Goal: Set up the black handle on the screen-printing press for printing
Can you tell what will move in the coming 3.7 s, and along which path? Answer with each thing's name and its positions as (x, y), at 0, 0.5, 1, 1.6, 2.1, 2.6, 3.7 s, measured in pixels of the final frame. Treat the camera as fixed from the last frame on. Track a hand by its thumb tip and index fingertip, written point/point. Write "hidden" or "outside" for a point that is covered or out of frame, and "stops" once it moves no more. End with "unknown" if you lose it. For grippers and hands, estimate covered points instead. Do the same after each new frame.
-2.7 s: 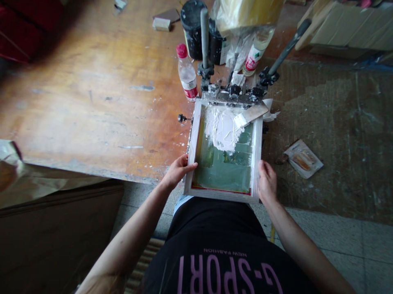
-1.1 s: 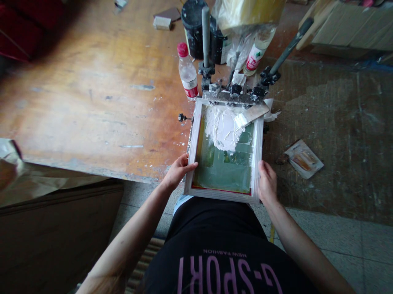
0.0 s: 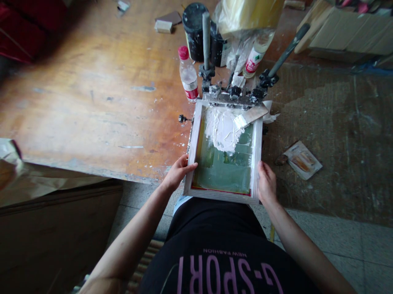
screen-printing frame with green mesh: (225, 152) (225, 151) (225, 152) (224, 155) (229, 157) (245, 123) (259, 95)
white rag: (269, 116) (269, 116) (269, 116) (269, 116) (269, 116) hidden (269, 131)
left hand: (198, 165)/(196, 161) (198, 165)/(196, 162) (198, 165)/(196, 162) (198, 166)/(198, 157) (180, 156)/(187, 150) (149, 103)/(175, 98) (219, 161)/(214, 155)
right hand: (260, 163)/(254, 164) (261, 163)/(255, 165) (262, 163)/(256, 165) (277, 141)/(276, 135) (268, 126)/(265, 125) unknown

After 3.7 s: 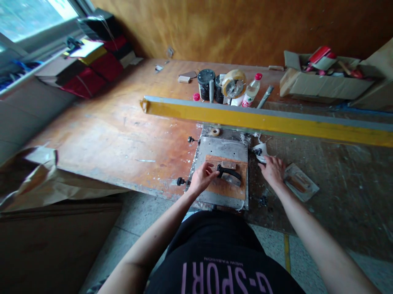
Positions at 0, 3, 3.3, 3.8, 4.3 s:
black plastic handle: (228, 171) hidden (70, 49) (76, 50) (81, 50)
black plastic handle: hidden (55, 39) (61, 42) (30, 29) outside
left hand: (219, 173)/(214, 169) (62, 46)/(63, 45) (65, 48)/(67, 50) (30, 35)/(43, 40) outside/(7, 37)

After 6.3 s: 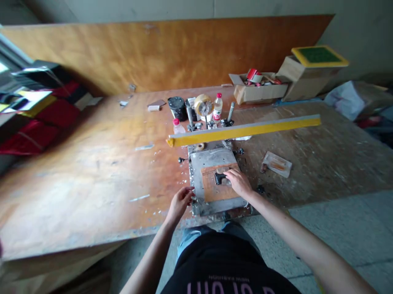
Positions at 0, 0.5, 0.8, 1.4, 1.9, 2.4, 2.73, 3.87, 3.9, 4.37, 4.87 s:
left hand: (193, 192)/(194, 190) (198, 196)/(197, 194) (203, 194)/(203, 191) (206, 197)/(205, 191) (205, 199)/(204, 192) (205, 199)/(204, 192) (205, 199)/(204, 192) (204, 200)/(204, 192) (204, 200)/(204, 192) (205, 200)/(204, 193) (176, 153)/(179, 146)
right hand: (228, 177)/(222, 175) (229, 179)/(224, 175) (229, 183)/(226, 176) (229, 183)/(225, 176) (229, 184)/(225, 176) (215, 195)/(211, 178) (222, 200)/(216, 192) (228, 185)/(224, 176) (228, 185)/(224, 176) (228, 186)/(223, 176) (230, 186)/(227, 174)

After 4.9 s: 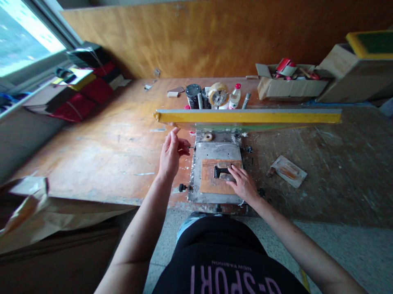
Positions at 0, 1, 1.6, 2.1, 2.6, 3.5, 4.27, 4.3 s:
screen-printing frame with green mesh: (239, 121) (223, 170) stops
left hand: (174, 135)/(181, 130) (193, 172)/(191, 165) (197, 172)/(198, 173) stops

